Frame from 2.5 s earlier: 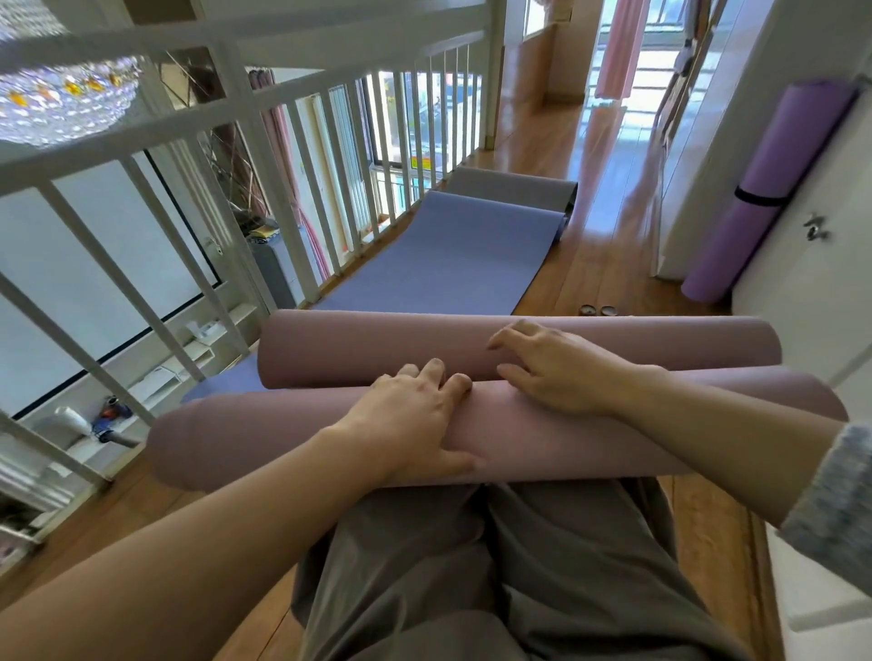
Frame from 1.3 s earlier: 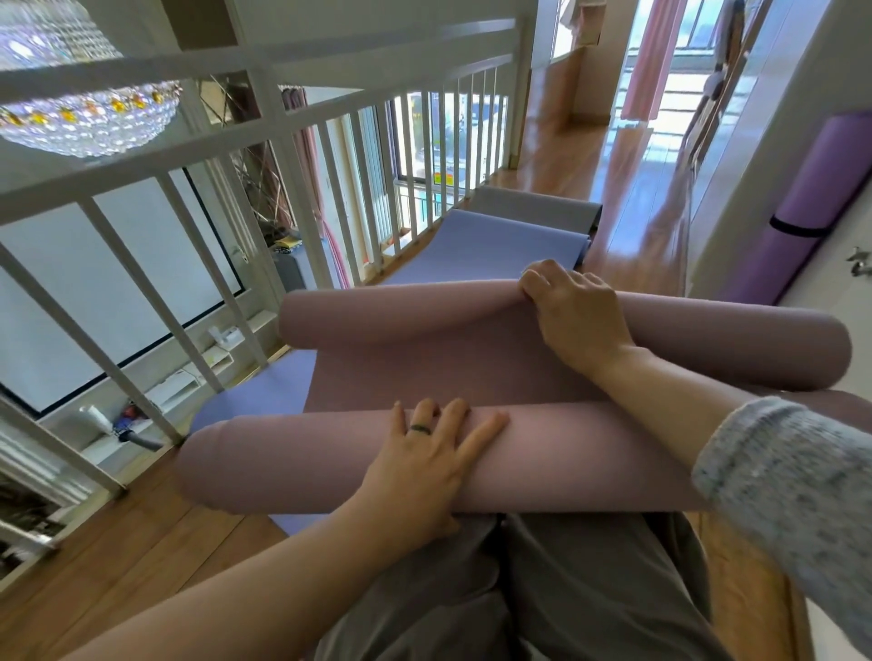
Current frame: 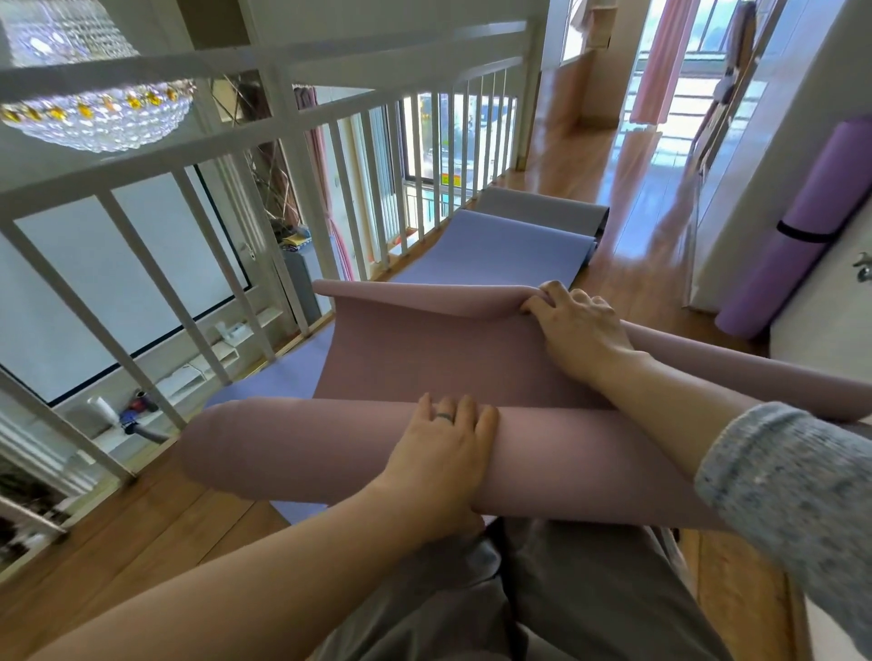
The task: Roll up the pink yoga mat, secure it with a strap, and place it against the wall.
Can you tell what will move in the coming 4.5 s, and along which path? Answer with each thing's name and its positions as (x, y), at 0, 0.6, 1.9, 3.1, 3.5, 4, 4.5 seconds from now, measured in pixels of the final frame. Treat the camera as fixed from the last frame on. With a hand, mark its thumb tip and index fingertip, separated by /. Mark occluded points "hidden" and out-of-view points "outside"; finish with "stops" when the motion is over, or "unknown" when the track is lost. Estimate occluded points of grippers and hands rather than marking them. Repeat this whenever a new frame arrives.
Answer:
pink yoga mat: (511, 429) (506, 457) (517, 438) (499, 430) (488, 421) (495, 409) (481, 330)
left hand: (489, 503)/(495, 397) (478, 541)/(490, 430) (496, 498)/(516, 393) (492, 456)/(492, 390) (498, 465)/(483, 372) (495, 446)/(476, 371) (491, 350)/(459, 299)
right hand: (545, 322)/(524, 297) (546, 333)/(519, 316) (547, 317)/(543, 318) (540, 330)/(538, 340) (535, 336)/(533, 349) (537, 337)/(536, 346) (595, 273)/(655, 268)

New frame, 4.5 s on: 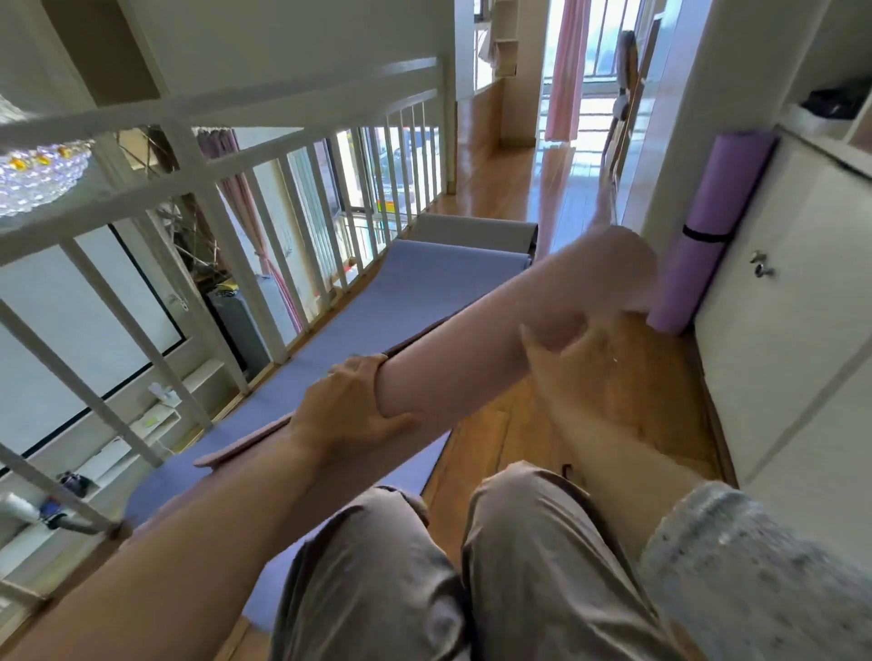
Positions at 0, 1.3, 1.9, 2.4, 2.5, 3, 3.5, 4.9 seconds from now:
pink yoga mat: (416, 388) (514, 285) (520, 302) (535, 300) (537, 293) (518, 305) (527, 306) (497, 316)
left hand: (426, 413)/(391, 356) (477, 277)/(488, 313) (487, 296)/(474, 337) (494, 278)/(498, 283) (500, 250)/(498, 284) (510, 171)/(501, 227) (526, 223)/(520, 250) (502, 247)/(500, 280)
right hand: (520, 316)/(577, 301) (510, 341)/(542, 293) (539, 324)/(557, 283) (607, 215)/(571, 248) (598, 201)/(562, 239) (550, 198)/(546, 238) (539, 228)/(548, 249) (491, 246)/(498, 272)

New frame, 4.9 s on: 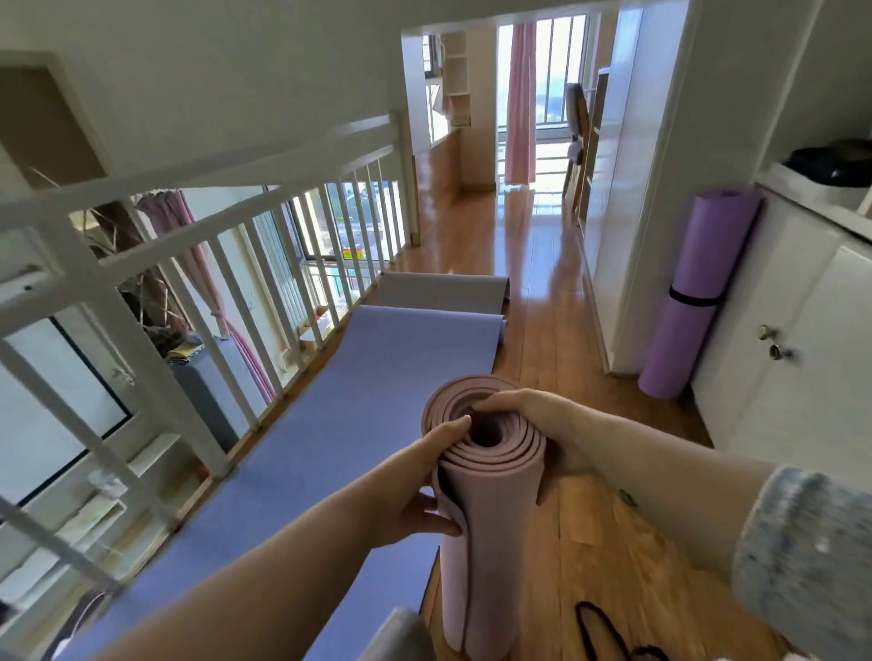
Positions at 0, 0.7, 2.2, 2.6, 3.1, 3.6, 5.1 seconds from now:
pink yoga mat: (484, 518) (528, 503) (550, 521) (551, 518) (551, 517) (557, 512) (569, 529)
left hand: (482, 420)/(483, 447) (531, 410)/(517, 427) (544, 384)/(529, 419) (550, 386)/(529, 418) (544, 388)/(534, 415) (549, 406)/(545, 430) (557, 402)/(548, 430)
right hand: (465, 408)/(478, 429) (532, 389)/(524, 404) (572, 391)/(567, 386) (568, 410)/(561, 388) (544, 396)/(551, 405) (564, 416)/(574, 420) (568, 437)/(582, 450)

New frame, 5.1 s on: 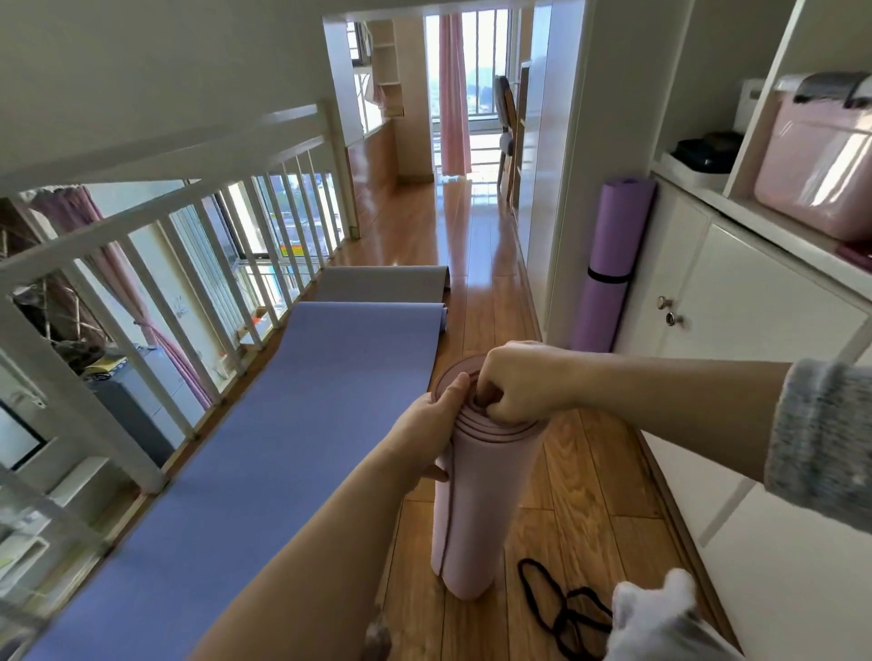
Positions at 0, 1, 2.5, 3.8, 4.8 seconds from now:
pink yoga mat: (484, 484) (486, 475) (465, 474) (418, 431) (413, 442)
black elastic strap loop: (585, 623) (585, 623) (585, 623) (585, 623) (537, 522)
left hand: (468, 372)/(467, 401) (474, 360)/(467, 389) (442, 352)/(450, 379) (460, 461)/(431, 427) (439, 468)/(416, 436)
right hand: (479, 402)/(492, 414) (487, 386)/(497, 401) (436, 435)/(459, 371) (489, 468)/(487, 461) (528, 506)/(525, 499)

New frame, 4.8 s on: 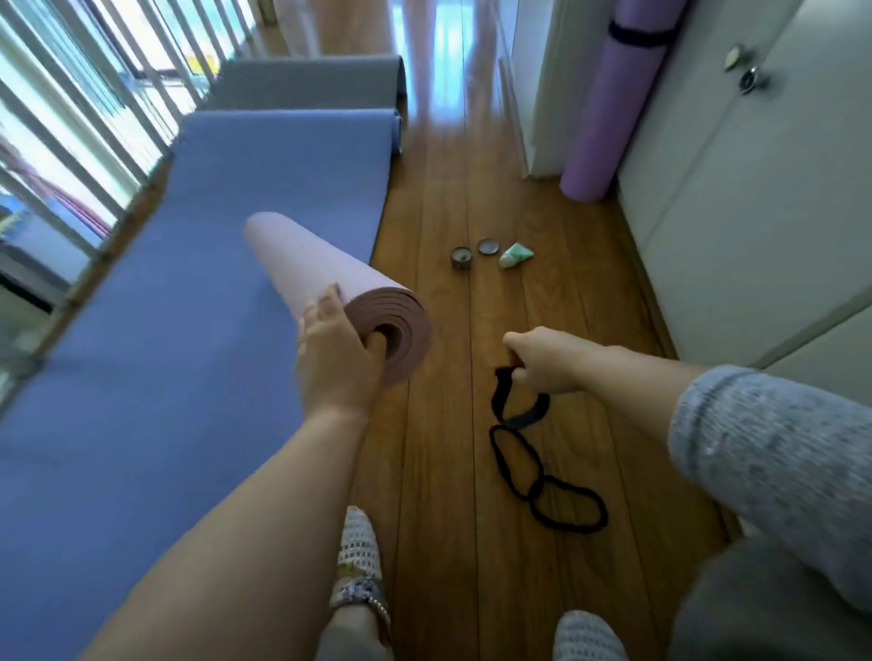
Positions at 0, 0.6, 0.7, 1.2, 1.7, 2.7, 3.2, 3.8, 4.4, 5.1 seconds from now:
pink yoga mat: (341, 293) (210, 577) (165, 651) outside outside outside stops

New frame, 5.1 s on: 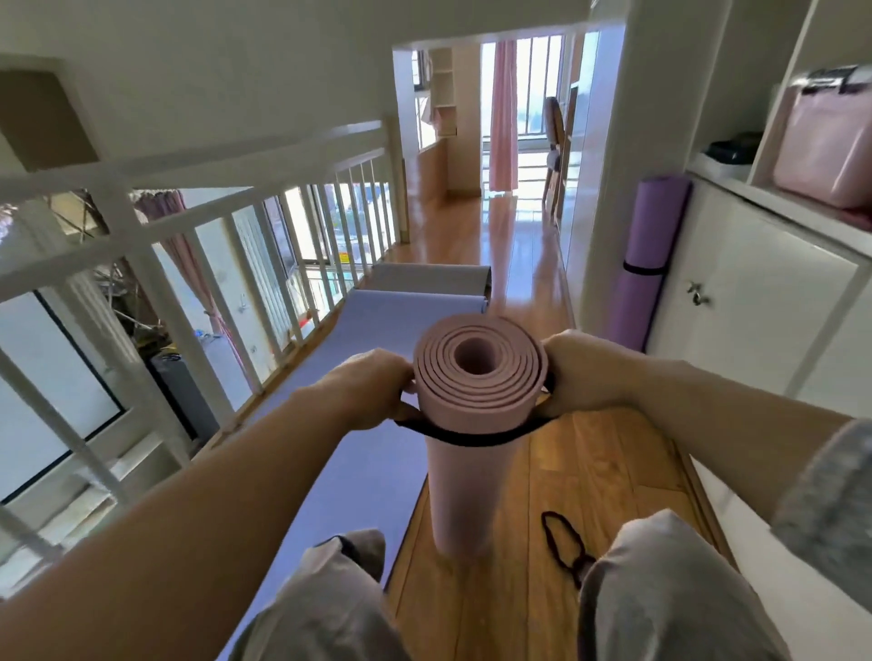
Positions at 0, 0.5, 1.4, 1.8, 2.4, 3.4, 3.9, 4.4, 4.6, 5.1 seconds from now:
pink yoga mat: (471, 443) (471, 443) (471, 443) (471, 443) (455, 363) (484, 428) (639, 285) (620, 244) (610, 255) (601, 249)
black elastic strap loop: (476, 435) (458, 409) (453, 438) (450, 435) (462, 436) (477, 488) (634, 338) (612, 275) (604, 284) (596, 274)
left hand: (419, 403)/(416, 386) (419, 399)/(418, 367) (429, 427)/(419, 402) (417, 422)/(414, 410) (448, 431)/(432, 422) (493, 357)/(484, 357) (634, 240)/(612, 244) (620, 216)/(606, 219) (609, 232)/(597, 235) (607, 220)/(589, 225)
right hand: (517, 414)/(519, 389) (486, 391)/(486, 359) (467, 426)/(478, 381) (471, 421)/(468, 422) (456, 321)/(464, 283) (493, 404)/(491, 356) (637, 285)/(633, 243) (626, 245)/(621, 219) (617, 257)/(612, 234) (612, 243)/(609, 224)

